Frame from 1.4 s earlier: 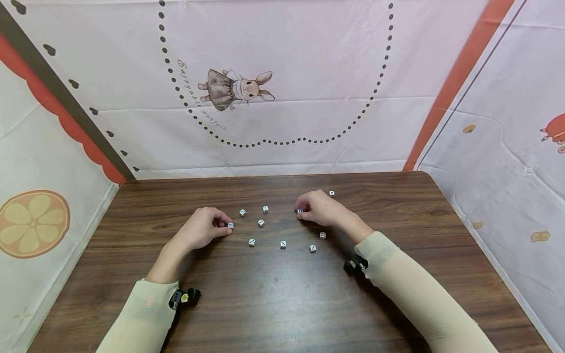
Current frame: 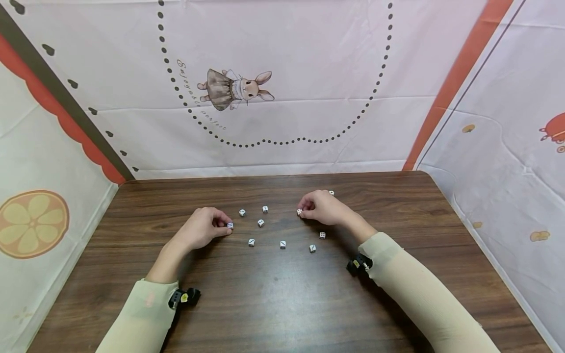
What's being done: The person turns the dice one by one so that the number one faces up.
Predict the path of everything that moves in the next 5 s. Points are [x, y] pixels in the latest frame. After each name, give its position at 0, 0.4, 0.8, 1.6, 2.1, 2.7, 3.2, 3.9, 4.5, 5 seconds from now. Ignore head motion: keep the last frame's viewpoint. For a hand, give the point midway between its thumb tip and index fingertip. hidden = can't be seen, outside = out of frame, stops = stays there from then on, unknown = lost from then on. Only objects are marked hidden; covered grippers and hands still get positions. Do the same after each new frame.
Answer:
right hand: [297, 214] [296, 213] [294, 214] [293, 213] [295, 214] [295, 214] [297, 215] [301, 214] [310, 220] [317, 235]

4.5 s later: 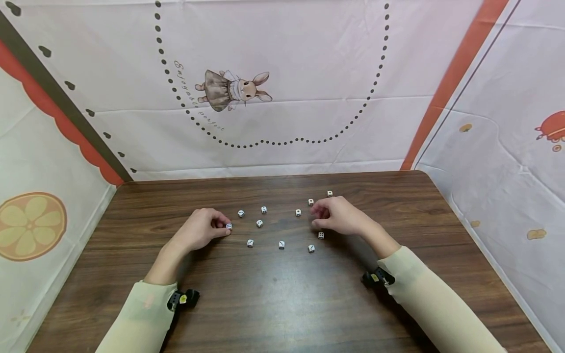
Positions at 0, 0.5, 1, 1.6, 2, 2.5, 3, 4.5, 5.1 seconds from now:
right hand: [309, 220] [315, 235] [315, 238] [319, 236] [321, 237] [318, 237] [316, 238] [322, 237] [317, 238]

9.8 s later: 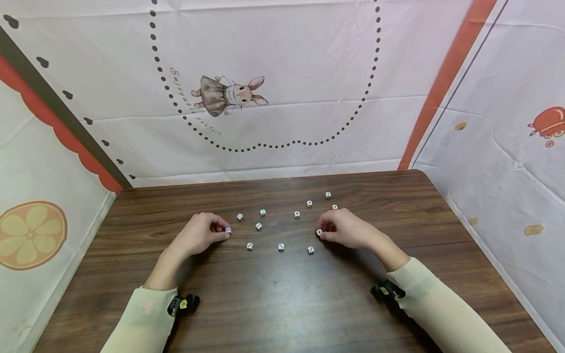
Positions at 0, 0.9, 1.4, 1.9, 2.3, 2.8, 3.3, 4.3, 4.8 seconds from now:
right hand: [317, 235] [319, 237] [315, 240] [307, 249] stops

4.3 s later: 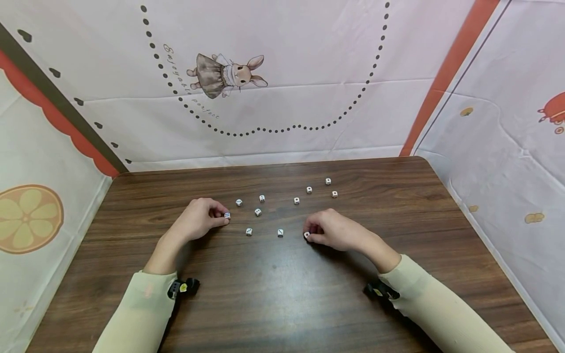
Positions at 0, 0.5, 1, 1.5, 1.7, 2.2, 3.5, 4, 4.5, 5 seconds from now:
right hand: [304, 239] [305, 238] [305, 239] [308, 235] [315, 227] [330, 212] [333, 194] [331, 196] [333, 200] [334, 202]

